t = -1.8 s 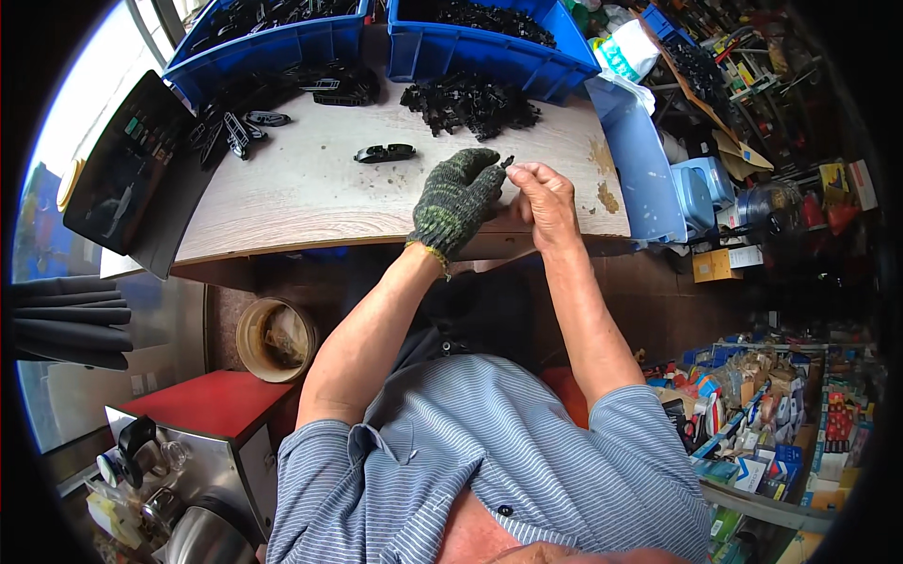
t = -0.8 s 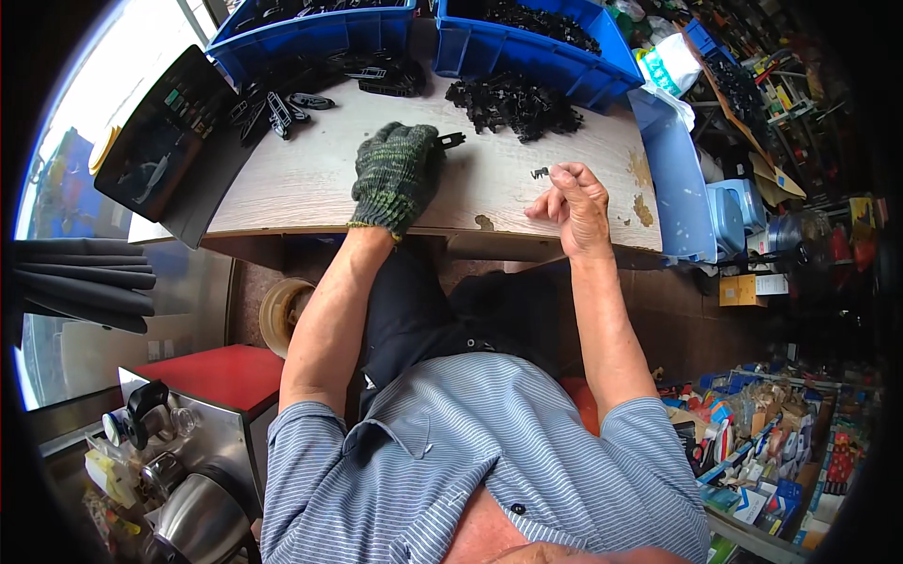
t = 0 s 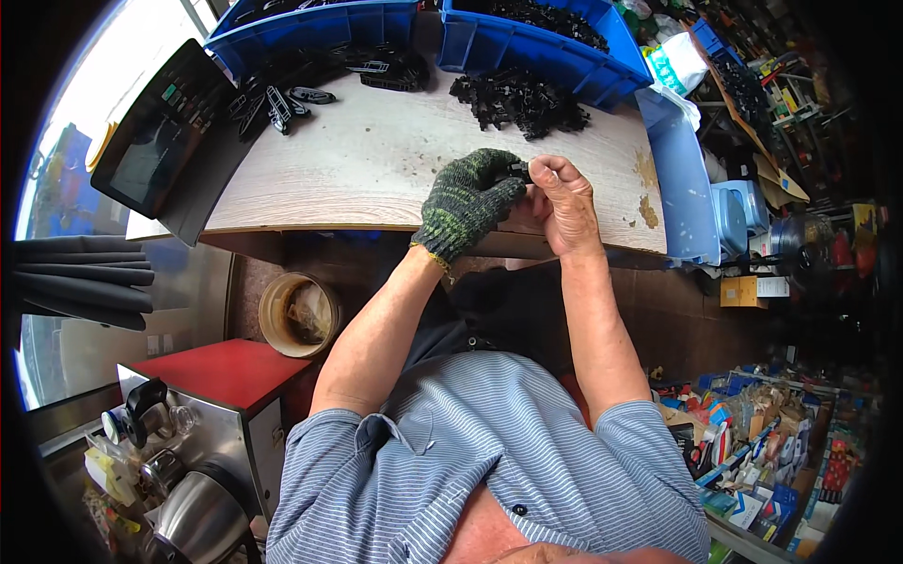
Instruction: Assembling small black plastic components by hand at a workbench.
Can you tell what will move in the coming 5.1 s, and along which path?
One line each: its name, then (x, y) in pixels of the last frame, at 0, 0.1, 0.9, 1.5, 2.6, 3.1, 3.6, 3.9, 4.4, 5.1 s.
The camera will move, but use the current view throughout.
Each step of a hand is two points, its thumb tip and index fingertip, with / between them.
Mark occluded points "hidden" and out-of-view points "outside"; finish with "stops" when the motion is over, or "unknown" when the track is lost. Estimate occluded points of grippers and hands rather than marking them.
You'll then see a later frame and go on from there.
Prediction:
black oblong plastic housing: (514, 172) (512, 171) (573, 165) (610, 163) hidden hidden hidden hidden hidden hidden
left hand: (520, 182)/(516, 168) (519, 174)/(515, 172) (510, 170)/(508, 171) (393, 97)/(396, 76) (433, 148)/(439, 121) (431, 143)/(427, 116) (525, 169)/(517, 152) (544, 163)/(540, 151) (540, 171)/(535, 143) (546, 161)/(541, 152)
right hand: (537, 165)/(535, 164) (534, 167)/(533, 165) (522, 167)/(532, 193) (628, 163)/(620, 192) (587, 112)/(591, 121) (595, 119)/(596, 127) (562, 154)/(559, 163) (552, 155)/(551, 168) (548, 149)/(544, 161) (550, 156)/(552, 174)

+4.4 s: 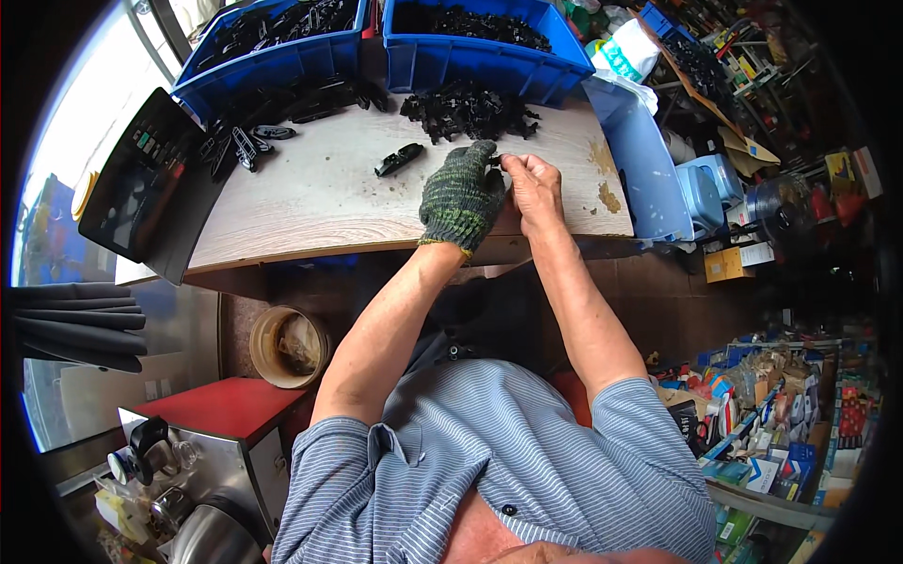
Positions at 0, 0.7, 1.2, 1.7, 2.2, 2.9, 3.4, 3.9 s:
black oblong plastic housing: (399, 159) (399, 159) (399, 159) (432, 159) (487, 183) (489, 180) (489, 183) (481, 181)
left hand: (498, 174)/(491, 148) (502, 163)/(497, 156) (481, 170)/(474, 151) (425, 166)/(419, 157) (490, 192)/(489, 178) (484, 170)/(480, 176) (484, 174)/(480, 177) (370, 104)/(382, 78)
right hand: (505, 152)/(503, 164) (506, 158)/(511, 175) (510, 167)/(509, 171) (518, 161)/(515, 161) (506, 172)/(504, 170) (502, 168)/(501, 171) (496, 171)/(509, 196) (503, 172)/(513, 195)

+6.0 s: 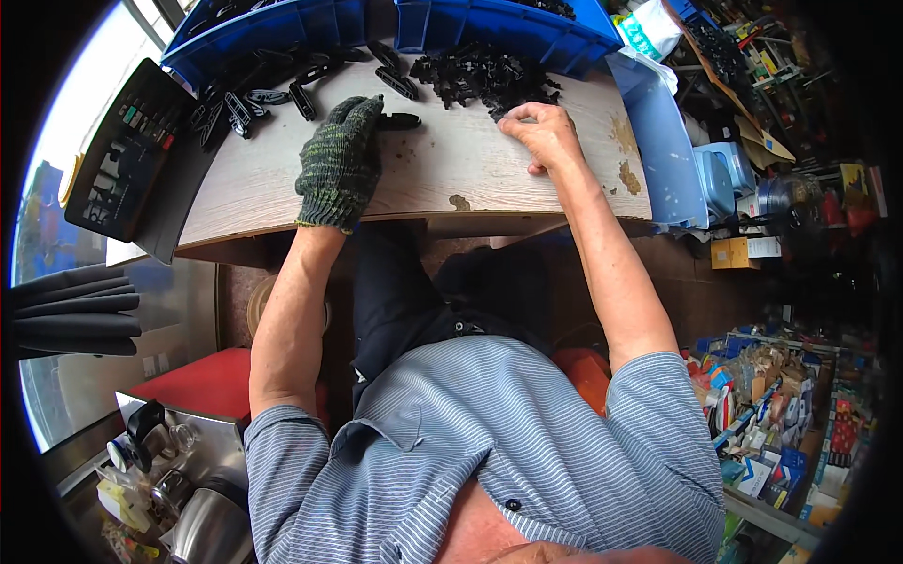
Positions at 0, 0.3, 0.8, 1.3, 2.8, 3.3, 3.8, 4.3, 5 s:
black oblong plastic housing: (397, 121) (458, 145) (475, 145) (457, 136) hidden hidden (434, 149) (480, 151) (497, 155)
black oblong plastic housing: hidden (374, 119) (361, 131) (361, 131) (351, 136) (332, 102) stops
small black plastic clip: hidden hidden (502, 120) (503, 117) (495, 146) (498, 146) (496, 147) (504, 145) hidden
left hand: (369, 127)/(381, 103) (373, 125)/(373, 106) (465, 157)/(463, 130) (452, 147)/(450, 127) (427, 131)/(424, 107) (420, 127)/(430, 104) (424, 149)/(415, 140) (466, 168)/(465, 147) (491, 149)/(486, 150)
right hand: (502, 126)/(506, 125) (505, 125)/(512, 127) (505, 125)/(511, 127) (504, 123)/(511, 127) (511, 144)/(511, 145) (516, 144)/(515, 145) (514, 144)/(512, 146) (516, 148)/(515, 146) (506, 147)/(505, 146)

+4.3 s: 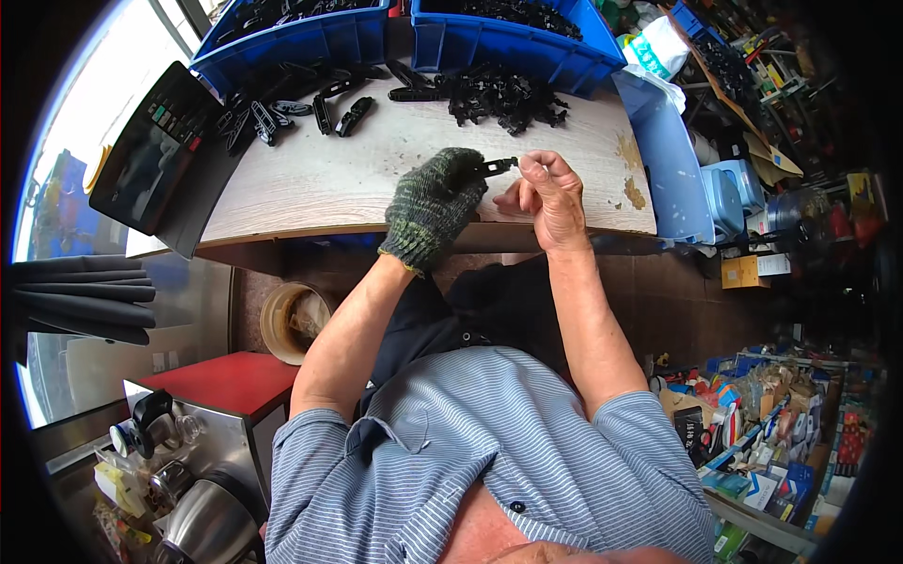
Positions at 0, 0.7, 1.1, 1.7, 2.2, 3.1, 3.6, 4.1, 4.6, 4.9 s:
black oblong plastic housing: (492, 168) (509, 172) (500, 167) (510, 175) (635, 143) hidden hidden hidden hidden hidden
black oblong plastic housing: (353, 116) (353, 116) (353, 116) (353, 116) (353, 116) (353, 116) (353, 116) (353, 116) (365, 113) (372, 111)
small black plastic clip: hidden hidden hidden hidden hidden (554, 127) (527, 143) (511, 156) stops
left hand: (477, 182)/(477, 163) (501, 165)/(497, 165) (490, 161)/(487, 165) (497, 171)/(496, 166) (497, 186)/(494, 169) (501, 190)/(501, 172) (509, 146)/(506, 142) (503, 145)/(507, 149) (397, 113)/(383, 93) (367, 115)/(355, 105)
right hand: (525, 164)/(524, 162) (516, 162)/(514, 162) (507, 156)/(513, 177) (525, 162)/(532, 186) (620, 143)/(616, 152) (557, 124)/(562, 132) (533, 150)/(537, 153) (513, 167)/(517, 158) (526, 161)/(528, 161) (528, 158)/(529, 158)

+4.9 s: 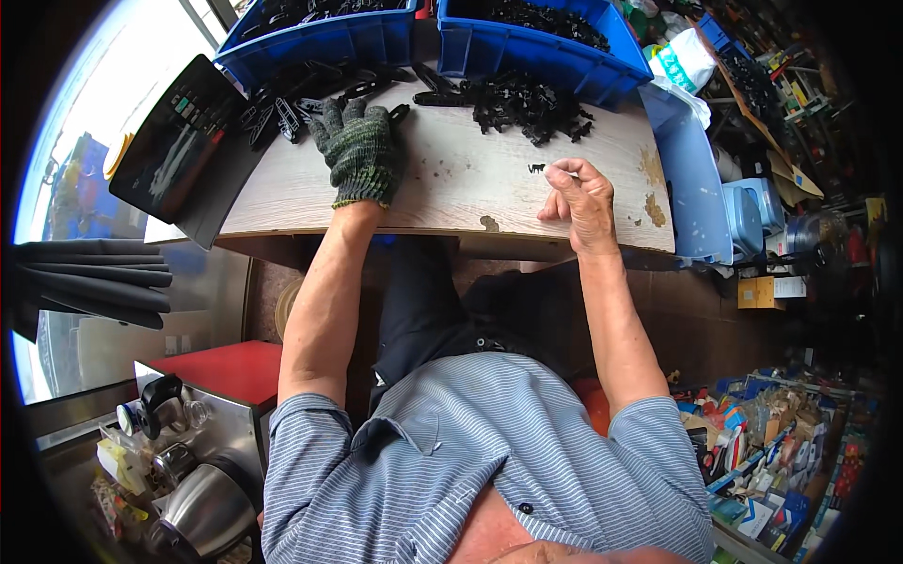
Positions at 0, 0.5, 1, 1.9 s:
black oblong plastic housing: (395, 114) (532, 176) (537, 182) (539, 180)
left hand: (390, 118)/(378, 107) (522, 187)/(519, 168) (540, 184)/(538, 176) (532, 170)/(529, 174)

